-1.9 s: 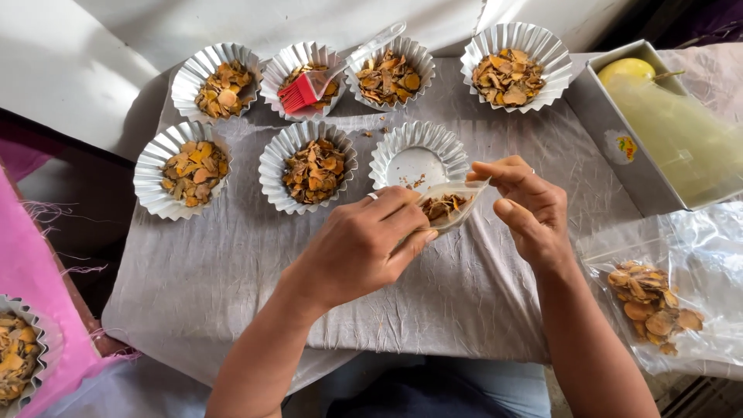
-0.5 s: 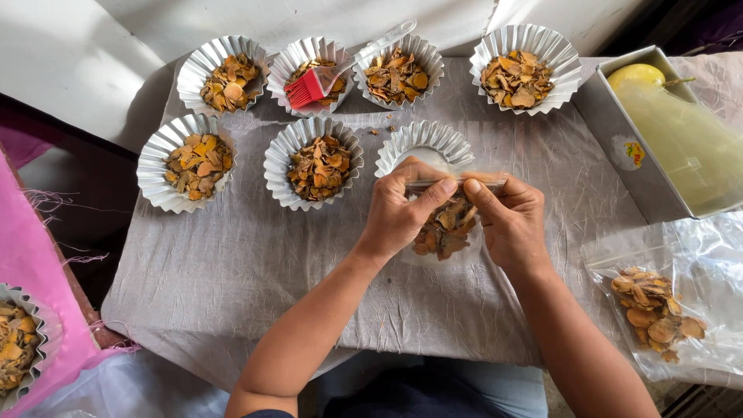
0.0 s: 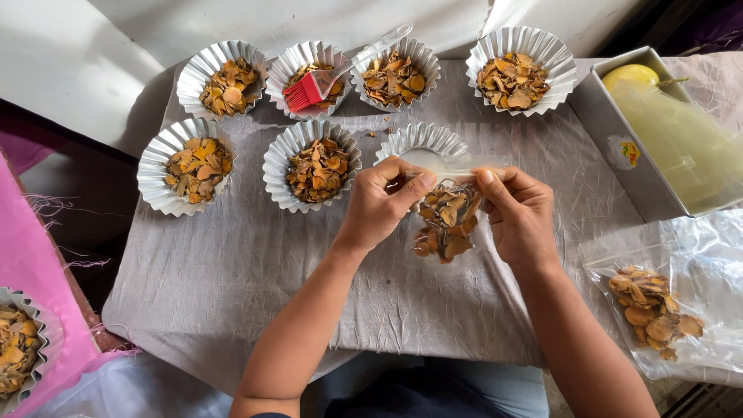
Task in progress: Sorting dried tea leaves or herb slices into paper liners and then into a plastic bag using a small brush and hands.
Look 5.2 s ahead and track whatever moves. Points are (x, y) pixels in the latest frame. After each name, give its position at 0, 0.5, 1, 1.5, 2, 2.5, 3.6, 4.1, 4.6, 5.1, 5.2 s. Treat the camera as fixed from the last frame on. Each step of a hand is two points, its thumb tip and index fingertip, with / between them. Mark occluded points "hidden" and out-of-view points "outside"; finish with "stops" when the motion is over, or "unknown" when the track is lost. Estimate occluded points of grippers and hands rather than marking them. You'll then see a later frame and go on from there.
small zip bag of herb slices: (447, 218) (455, 221) (594, 292) (617, 289) (606, 286) stops
nearly empty fluted metal cup: (423, 156) (423, 156) (423, 156) (423, 156) (450, 166) (493, 165) stops
fluted metal cup of herb slices: (311, 166) (311, 166) (311, 166) (311, 166) (311, 166) (305, 163) (392, 154) stops
red silicone brush with clear handle: (337, 73) (337, 73) (337, 73) (337, 73) (337, 73) (337, 73) (347, 60) (286, 125) (202, 214) (203, 312) (211, 324)
fluted metal cup of herb slices: hidden hidden hidden hidden hidden hidden (109, 305) (109, 305) (109, 305) (156, 292) (169, 305)
left hand: (429, 177)/(428, 184) (422, 170)/(432, 183) (437, 257)/(447, 235) (400, 239)/(399, 217) (416, 205)/(429, 207) (358, 212)/(345, 173) (327, 85)/(323, 73) (325, 48)/(321, 48) (206, 219)/(198, 220) (213, 313)/(205, 303) (220, 324)/(215, 315)
right hand: (479, 171)/(474, 178) (499, 168)/(481, 174) (588, 283)/(609, 285) (621, 272)/(660, 239) (610, 295)/(646, 244) (537, 290)/(551, 242) (479, 292)/(482, 253) (472, 284)/(472, 252) (471, 284)/(471, 254) (468, 287)/(467, 258) (468, 288)/(465, 259)

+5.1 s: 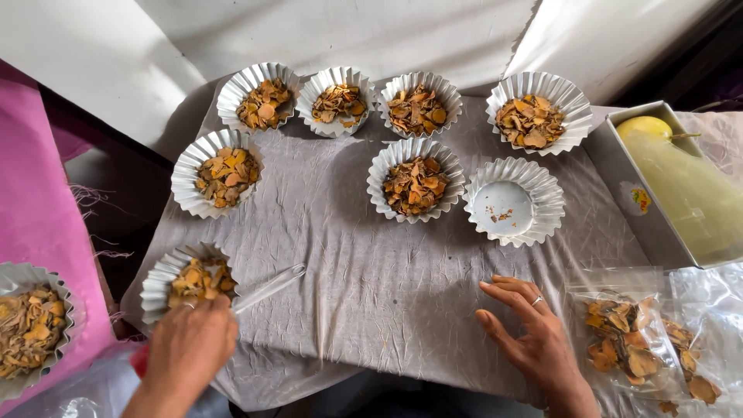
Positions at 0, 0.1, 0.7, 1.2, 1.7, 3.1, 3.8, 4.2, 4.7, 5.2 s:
red silicone brush with clear handle: (221, 313) (227, 326) (298, 301) (305, 225) (294, 187) (384, 169) (349, 176) (343, 180) (412, 178) (352, 178)
fluted metal cup of herb slices: (190, 288) (200, 302) (302, 244) (320, 171) stops
dried orange herb slice: hidden hidden hidden hidden hidden hidden hidden (432, 171) (452, 173) (493, 190)
left hand: (230, 316)/(223, 305) (236, 328)/(232, 318) (300, 291)/(303, 290) (304, 214)/(311, 201) (322, 195)/(341, 185) (432, 167)/(434, 146) (382, 160)/(376, 139) (382, 164)/(375, 144) (439, 173)/(440, 152) (388, 166)/(385, 146)
right hand: (481, 316)/(481, 287) (481, 317)/(480, 288) (476, 316)/(476, 288) (472, 317)/(472, 289) (474, 295)/(481, 260) (446, 163)/(448, 158) (411, 194)/(416, 184) (432, 166)/(434, 158) (447, 169)/(450, 160) (464, 182)/(466, 171)

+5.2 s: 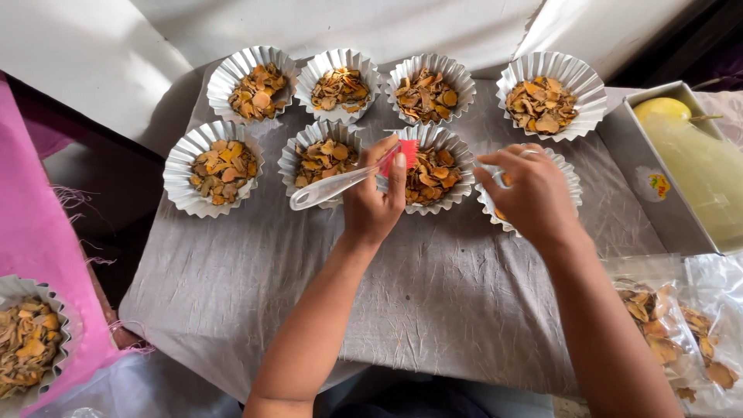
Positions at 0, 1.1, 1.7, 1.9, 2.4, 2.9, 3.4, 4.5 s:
red silicone brush with clear handle: (363, 173) (413, 196) (358, 172) (353, 172) (385, 189) (355, 168) (365, 170) (368, 190)
dried orange herb slice: hidden hidden hidden hidden (458, 158) (507, 176) hidden hidden
left hand: (400, 159)/(396, 137) (454, 176)/(453, 150) (394, 154)/(388, 137) (390, 153)/(382, 135) (432, 169)/(426, 145) (393, 156)/(389, 140) (401, 156)/(395, 138) (406, 165)/(400, 140)
right hand: (477, 173)/(479, 161) (475, 158)/(473, 165) (434, 180)/(437, 172) (419, 179)/(426, 181) (451, 150)/(448, 156) (515, 170)/(519, 174) (447, 180)/(450, 174) (446, 170)/(441, 159)

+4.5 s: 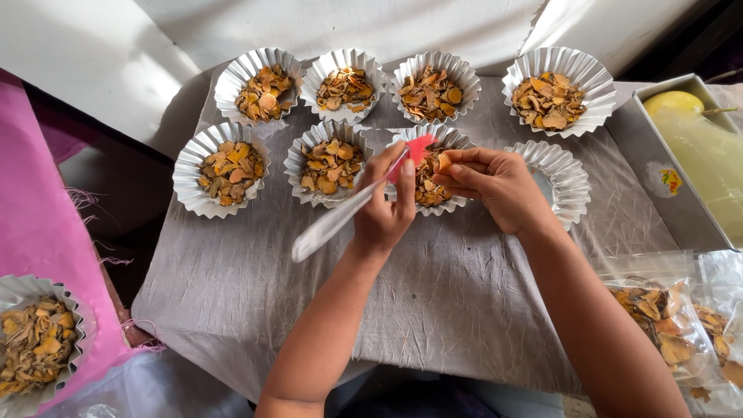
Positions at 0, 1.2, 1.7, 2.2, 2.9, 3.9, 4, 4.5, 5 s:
red silicone brush with clear handle: (371, 190) (348, 177) (372, 186) (358, 178) (375, 183) (352, 179) (351, 178) (349, 176) (405, 187)
dried orange herb slice: hidden (439, 155) (461, 157) hidden hidden hidden hidden hidden hidden
dried orange herb slice: hidden hidden hidden hidden hidden hidden hidden (425, 162) (466, 145)
left hand: (408, 165)/(402, 141) (394, 158)/(384, 138) (415, 167)/(411, 145) (397, 156)/(389, 136) (418, 167)/(417, 148) (390, 153)/(380, 133) (392, 152)/(382, 132) (391, 154)/(381, 134) (438, 177)/(435, 156)
right hand: (450, 169)/(445, 158) (442, 148)/(440, 149) (465, 148)/(466, 154) (457, 177)/(456, 168) (452, 166)/(450, 167) (412, 169)/(418, 164) (414, 178)/(421, 170) (430, 170)/(429, 163) (455, 153)/(456, 152)

